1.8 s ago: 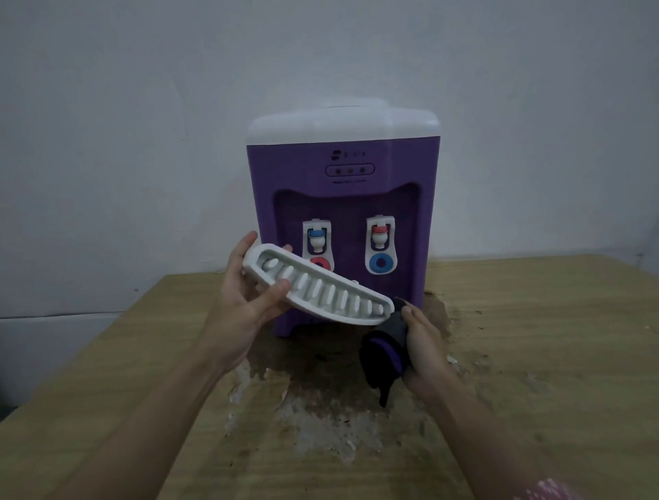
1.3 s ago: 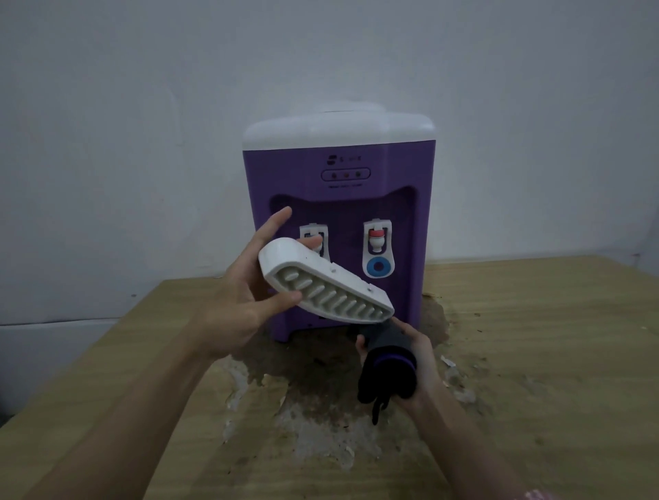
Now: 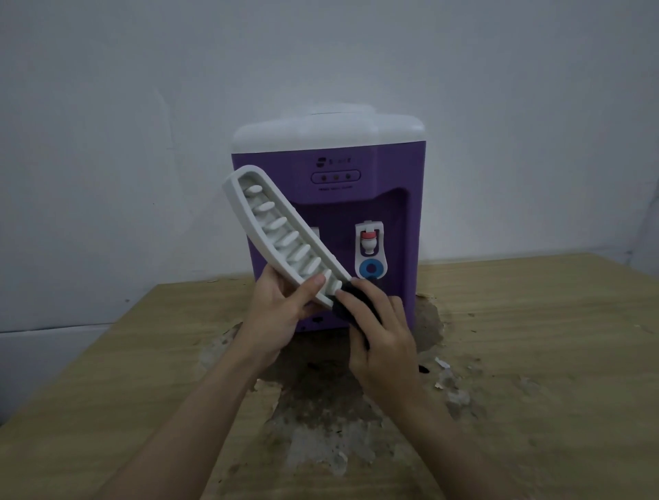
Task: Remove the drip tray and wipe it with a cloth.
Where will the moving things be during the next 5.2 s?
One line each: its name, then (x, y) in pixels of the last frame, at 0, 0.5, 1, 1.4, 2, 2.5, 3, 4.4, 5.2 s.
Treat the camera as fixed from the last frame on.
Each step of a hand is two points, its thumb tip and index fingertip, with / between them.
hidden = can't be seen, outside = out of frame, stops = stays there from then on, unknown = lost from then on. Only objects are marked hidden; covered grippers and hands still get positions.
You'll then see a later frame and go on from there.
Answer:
white slotted drip tray: (287, 241) (278, 246) (298, 279) (315, 284) (299, 283) (317, 311) (311, 311) (320, 303) (321, 304)
dark gray and purple cloth: (358, 314) (365, 304) (377, 367) (392, 377) (367, 384) (349, 270) (366, 275) (342, 260) (399, 301)
left hand: (322, 275)/(309, 251) (312, 275)/(307, 255) (317, 294)/(311, 271) (334, 307)/(273, 228) (342, 285)/(274, 221) (340, 318)/(314, 252) (336, 325)/(323, 253) (324, 335)/(314, 257) (314, 351)/(302, 262)
right hand: (355, 313)/(341, 285) (359, 308)/(345, 281) (341, 314)/(341, 292) (351, 328)/(350, 309) (326, 338)/(332, 309) (341, 248)/(334, 210) (375, 241)/(362, 212) (340, 276)/(322, 255) (360, 249)/(357, 244)

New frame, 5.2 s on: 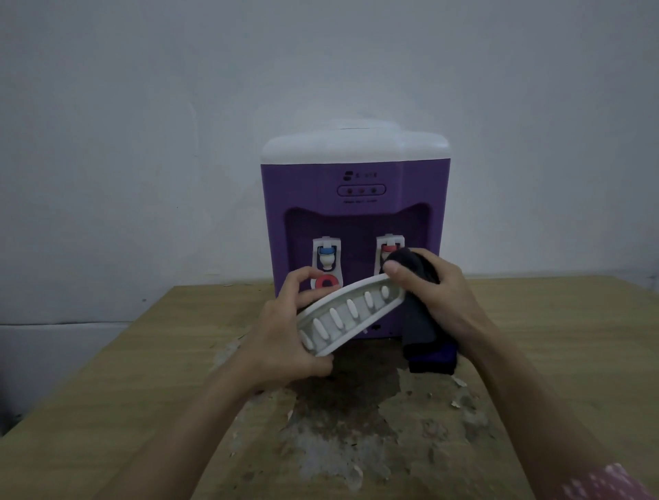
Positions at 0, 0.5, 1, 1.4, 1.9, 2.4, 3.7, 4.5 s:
white slotted drip tray: (345, 315) (351, 284) (312, 294) (330, 332) (327, 322) (326, 311) (344, 310) (349, 295)
dark gray and purple cloth: (423, 316) (436, 323) (421, 348) (379, 300) (358, 342) (351, 345) (372, 267) (423, 307)
left hand: (335, 362)/(329, 273) (320, 317)/(281, 267) (282, 280)/(287, 266) (315, 279)/(325, 259) (316, 270)/(330, 251) (311, 258)/(321, 240) (341, 355)/(336, 283) (338, 333)/(311, 279)
right hand: (387, 263)/(382, 258) (430, 271)/(418, 267) (417, 282)/(405, 284) (369, 240)/(365, 228) (342, 309)/(342, 270) (340, 292)/(346, 257) (356, 267)/(351, 250) (421, 253)/(423, 256)

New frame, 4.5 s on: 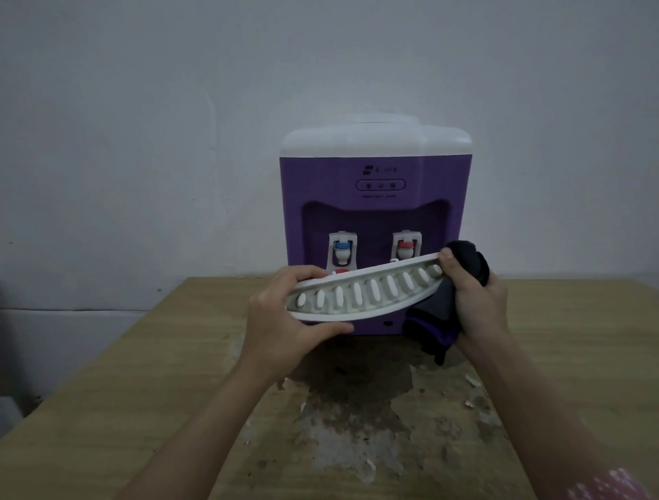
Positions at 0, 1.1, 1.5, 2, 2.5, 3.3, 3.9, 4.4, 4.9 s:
white slotted drip tray: (367, 290) (370, 283) (377, 291) (383, 292) (380, 297) (391, 295) (392, 277) (400, 275) (411, 285)
dark gray and purple cloth: (441, 304) (386, 331) (386, 329) (364, 335) (377, 331) (390, 343) (395, 328) (393, 347) (375, 357)
left hand: (355, 326)/(330, 271) (355, 316)/(330, 267) (360, 319)/(342, 271) (358, 312)/(350, 269) (363, 322)/(330, 244) (368, 323)/(350, 277) (359, 320)/(350, 263) (358, 310)/(356, 263) (367, 316)/(365, 266)
right hand: (440, 249)/(442, 252) (394, 327)/(379, 299) (388, 327)/(386, 293) (368, 338)/(355, 299) (354, 326)/(364, 293) (382, 350)/(379, 304) (386, 332)/(383, 298) (388, 328)/(374, 298) (372, 335)/(357, 300)

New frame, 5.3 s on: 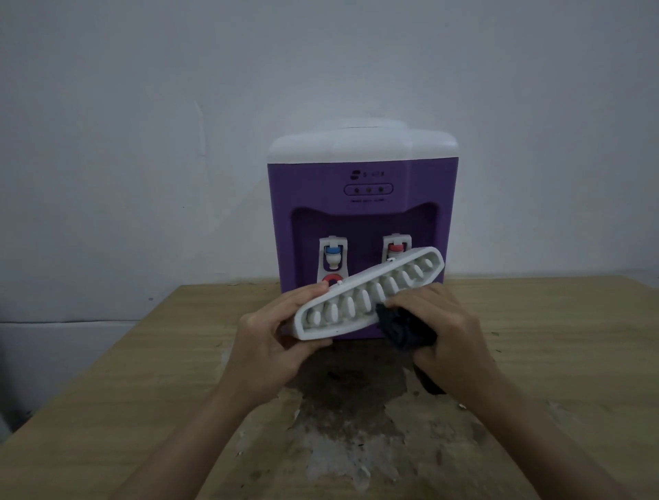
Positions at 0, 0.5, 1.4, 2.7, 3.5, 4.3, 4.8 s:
white slotted drip tray: (370, 294) (383, 290) (358, 286) (296, 271) (329, 296) (310, 280) (311, 275)
dark gray and purple cloth: (408, 332) (356, 362) (402, 288) (367, 370) (365, 341) (376, 375) (362, 357)
left hand: (335, 336)/(329, 278) (339, 327)/(335, 276) (330, 328)/(320, 278) (313, 283)/(275, 243) (329, 292)/(301, 243) (305, 281)/(276, 232) (304, 276)/(279, 229)
right hand: (411, 333)/(388, 302) (352, 354)/(335, 329) (412, 296)/(393, 259) (354, 303)/(362, 293) (337, 287)/(354, 278) (341, 318)/(340, 320) (337, 307)/(333, 298)

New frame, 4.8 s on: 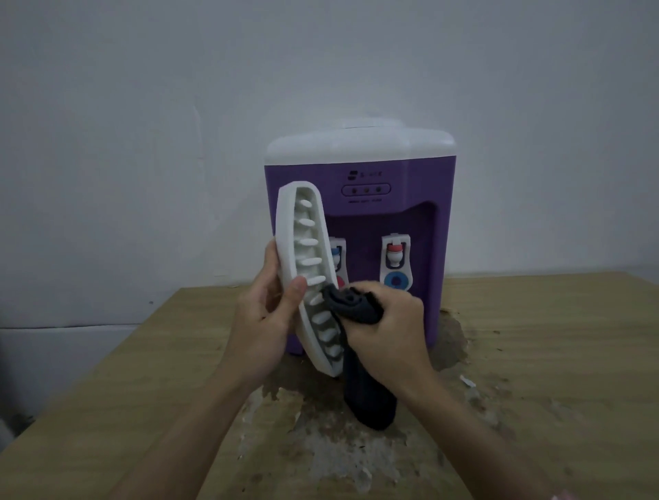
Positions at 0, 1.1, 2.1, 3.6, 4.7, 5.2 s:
white slotted drip tray: (310, 276) (305, 291) (314, 299) (328, 313) (321, 304) (313, 302)
dark gray and purple cloth: (362, 359) (333, 349) (330, 353) (416, 352) (356, 345) (373, 323)
left hand: (302, 278)/(277, 231) (296, 286)/(281, 242) (301, 283)/(299, 244) (334, 301)/(318, 254) (304, 283)/(304, 246) (298, 283)/(302, 247)
right hand: (336, 309)/(332, 299) (334, 353)/(308, 324) (323, 340)/(308, 321) (343, 349)/(345, 341) (332, 334)/(330, 327) (361, 299)/(355, 287)

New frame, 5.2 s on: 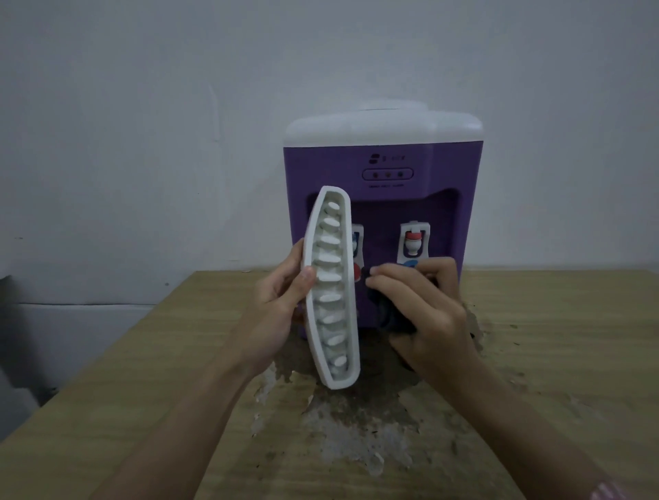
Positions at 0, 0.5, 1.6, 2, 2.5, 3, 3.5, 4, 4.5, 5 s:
white slotted drip tray: (331, 287) (330, 291) (317, 271) (301, 266) (313, 278) (328, 288) (335, 306) (346, 316) (337, 324) (315, 311)
dark gray and purple cloth: (391, 309) (377, 301) (380, 347) (393, 350) (372, 345) (359, 375) (380, 357) (379, 292) (408, 296) (404, 313)
left hand: (316, 266)/(320, 231) (314, 270)/(320, 233) (299, 255)/(303, 220) (286, 257)/(291, 232) (298, 261)/(307, 242) (316, 286)/(315, 247) (315, 280)/(333, 259) (334, 292)/(346, 255) (326, 296)/(342, 262) (305, 275)/(330, 282)
right hand: (379, 285)/(373, 273) (368, 280)/(362, 262) (369, 323)/(352, 311) (385, 316)/(370, 298) (359, 317)/(349, 295) (351, 345)/(338, 337) (365, 336)/(361, 300) (357, 270)/(360, 241) (394, 245)/(400, 219) (374, 286)/(359, 256)

